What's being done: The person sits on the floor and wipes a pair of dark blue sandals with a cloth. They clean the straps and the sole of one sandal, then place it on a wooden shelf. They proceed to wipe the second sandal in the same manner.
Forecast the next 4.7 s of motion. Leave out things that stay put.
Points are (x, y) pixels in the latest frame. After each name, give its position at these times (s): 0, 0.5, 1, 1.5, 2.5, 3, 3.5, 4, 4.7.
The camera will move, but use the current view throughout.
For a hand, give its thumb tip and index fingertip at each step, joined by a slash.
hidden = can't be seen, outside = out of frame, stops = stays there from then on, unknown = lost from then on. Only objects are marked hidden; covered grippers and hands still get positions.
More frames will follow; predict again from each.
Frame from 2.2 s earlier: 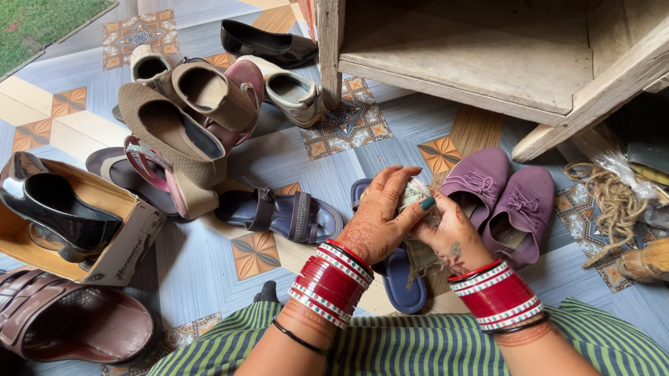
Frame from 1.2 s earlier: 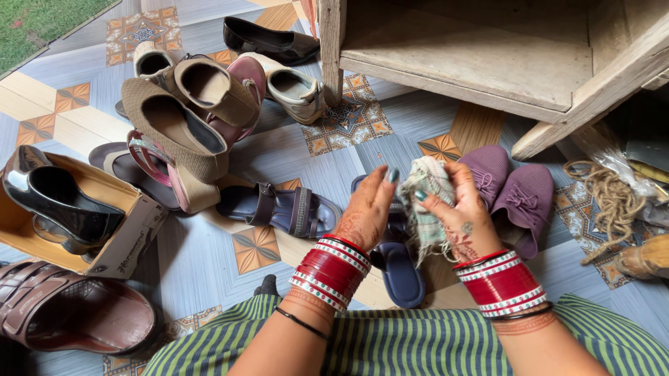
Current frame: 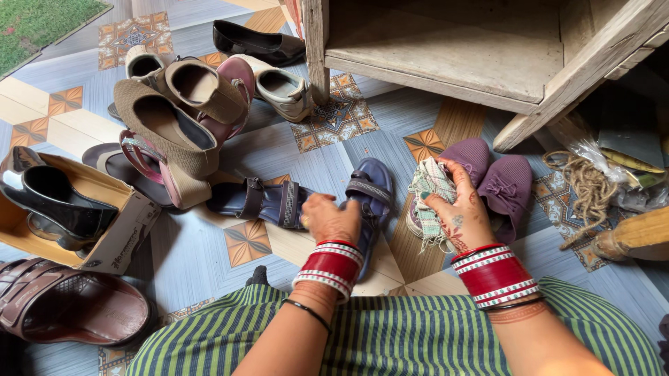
pale checked cloth rag: (432, 196) (418, 198) (397, 201) (383, 249) (388, 194) (398, 178) (396, 190) (366, 230) (390, 198)
dark blue strapped sandal: (365, 214) (372, 209) (366, 193) (365, 306) (348, 178) (354, 174) (352, 210) (348, 213) (352, 202)
left hand: (353, 204)/(328, 202) (350, 208)/(352, 219) (354, 189)/(363, 182) (346, 188)/(361, 191) (382, 214)/(387, 200) (377, 205)/(386, 196) (341, 232)/(313, 202) (329, 239)/(326, 204) (355, 229)/(321, 203)
right hand: (426, 196)/(436, 161) (412, 200)/(422, 162) (401, 216)/(387, 180) (401, 262)/(370, 243) (412, 217)/(379, 191) (410, 201)/(389, 170) (405, 208)/(396, 175) (388, 253)/(356, 227) (398, 216)/(389, 185)

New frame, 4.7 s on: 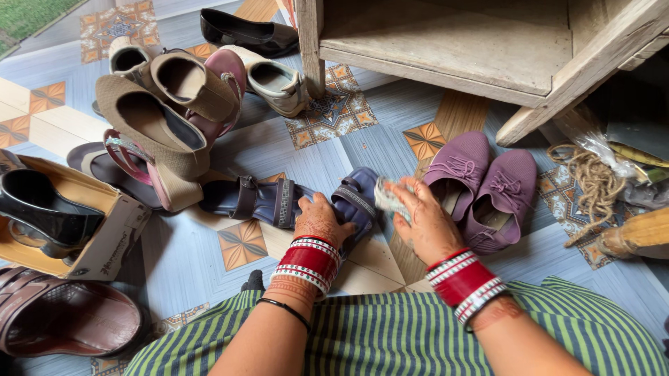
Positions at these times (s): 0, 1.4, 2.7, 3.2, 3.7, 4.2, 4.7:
pale checked cloth rag: (390, 198) (364, 215) (393, 199) (336, 209) (352, 207) (365, 208) (371, 208)
dark blue strapped sandal: (345, 217) (357, 225) (351, 213) (355, 209) (350, 212) (350, 193) (354, 193)
left hand: (355, 229)/(320, 204) (352, 246)/(329, 209) (335, 249)/(317, 208) (326, 249)/(318, 223) (328, 246)/(320, 216) (369, 237)/(331, 219) (370, 231)/(338, 234)
right hand: (397, 217)/(389, 185) (378, 234)/(360, 225) (397, 214)/(389, 188) (361, 234)/(330, 210) (369, 232)/(343, 205) (379, 232)/(358, 208) (388, 221)/(363, 210)

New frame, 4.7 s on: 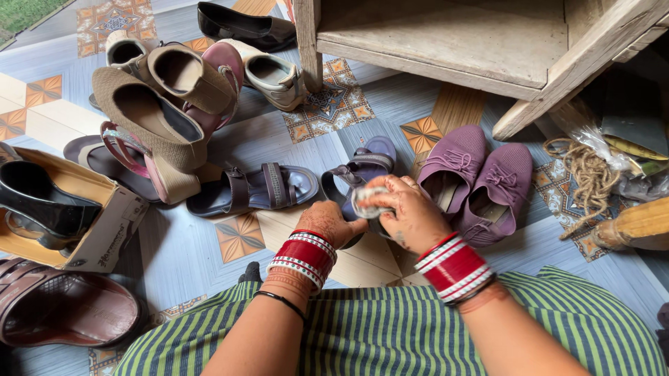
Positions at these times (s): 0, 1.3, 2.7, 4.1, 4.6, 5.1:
pale checked cloth rag: (369, 202) (385, 181) (388, 182) (375, 186) (373, 210) (370, 213)
dark blue strapped sandal: (352, 188) (351, 190) (315, 209) stops
left hand: (368, 225)/(336, 229) (357, 211)/(332, 223) (355, 228)/(336, 193) (341, 226)/(340, 189) stops
right hand: (386, 214)/(361, 204) (401, 197)/(376, 176) (395, 201)/(391, 168) (386, 200)/(373, 190) (389, 212)/(372, 212) (381, 223)/(368, 215)

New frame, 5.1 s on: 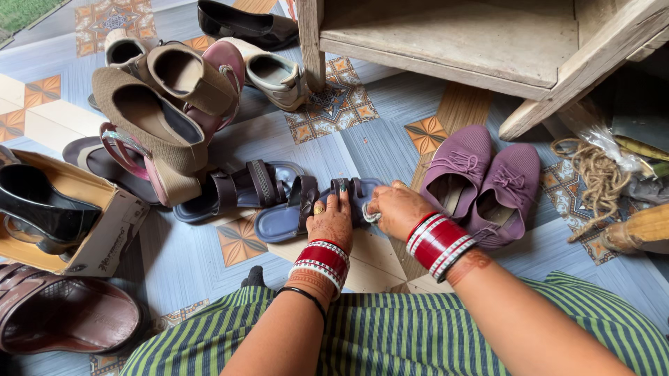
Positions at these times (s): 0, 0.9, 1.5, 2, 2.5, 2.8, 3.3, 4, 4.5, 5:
pale checked cloth rag: (370, 213) (379, 189) (363, 199) (388, 212) (379, 195) (377, 195) (382, 191) (397, 190) (387, 178) (372, 189)
dark blue strapped sandal: (318, 208) (320, 208) (329, 207) (349, 194) (353, 193) (353, 198) (354, 205) (346, 208) (320, 212) (317, 211)
left hand: (341, 228)/(341, 188) (322, 179)/(341, 191) (312, 167)/(353, 183) (352, 173)/(353, 176) (349, 170)/(360, 176) (346, 167)/(353, 179) (359, 171)/(364, 191) (360, 209)/(346, 193) (339, 218)/(340, 196) (337, 230)/(336, 185)
right hand: (381, 223)/(368, 215) (390, 208)/(384, 174) (384, 216)/(362, 189) (416, 216)/(385, 204) (400, 205)/(373, 190) (398, 207)/(372, 196) (412, 208)/(382, 201) (401, 189)/(398, 158) (398, 194)/(395, 163) (373, 210)/(351, 200)

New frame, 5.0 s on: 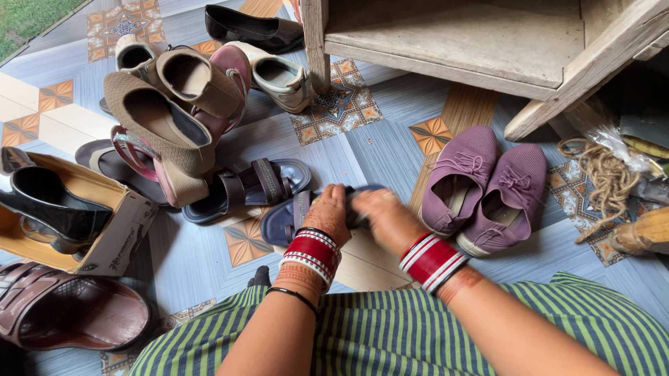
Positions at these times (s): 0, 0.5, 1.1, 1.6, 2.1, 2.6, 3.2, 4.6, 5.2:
pale checked cloth rag: (375, 189) (362, 199) (366, 203) (376, 186) (380, 189) (375, 200) (382, 206) (369, 194) (375, 212)
dark blue strapped sandal: (321, 212) (321, 212) (322, 211) (324, 211) (326, 210) (326, 210) (328, 210) (351, 210) (353, 212)
left hand: (341, 231)/(340, 185) (343, 230)/(347, 185) (343, 239)/(345, 184) (347, 242)/(345, 184) (353, 246)/(344, 184) (355, 244)/(344, 182) (357, 245)/(344, 183) (335, 215)/(339, 204) (332, 214)/(338, 197)
right hand: (377, 211)/(354, 200) (379, 215)/(361, 211) (383, 216)/(360, 208) (391, 205)/(378, 179) (398, 206)/(382, 181) (395, 205)/(378, 188) (392, 226)/(395, 218) (382, 214)/(368, 181) (385, 235)/(376, 202)

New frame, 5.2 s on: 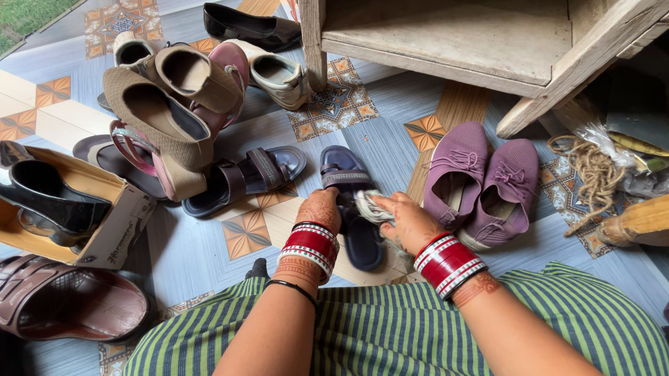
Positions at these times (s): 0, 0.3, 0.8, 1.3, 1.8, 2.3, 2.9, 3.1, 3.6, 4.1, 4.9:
pale checked cloth rag: (373, 208) (366, 202) (365, 180) (371, 178) (385, 182) (386, 224) (368, 201) (365, 182) (366, 199) (361, 188) (362, 186)
dark blue strapped sandal: (351, 208) (348, 210) (358, 221) (358, 221) (358, 220) (346, 223) (325, 227) stops
left hand: (330, 210)/(336, 193) (328, 207)/(337, 190) (352, 217)/(339, 187) (356, 214)/(345, 189) (354, 213)/(344, 188) (350, 212)/(340, 197) (350, 235)/(337, 188) (349, 230)/(340, 189) stops
right hand: (383, 230)/(374, 198) (377, 225)/(364, 194) (382, 203)/(366, 169) (388, 200)/(373, 173) (395, 201)/(386, 173) (390, 227)/(379, 209) (384, 217)/(363, 198) (378, 188)/(359, 179) (378, 207)/(361, 198) (370, 201)/(361, 188) (370, 199)/(358, 182)

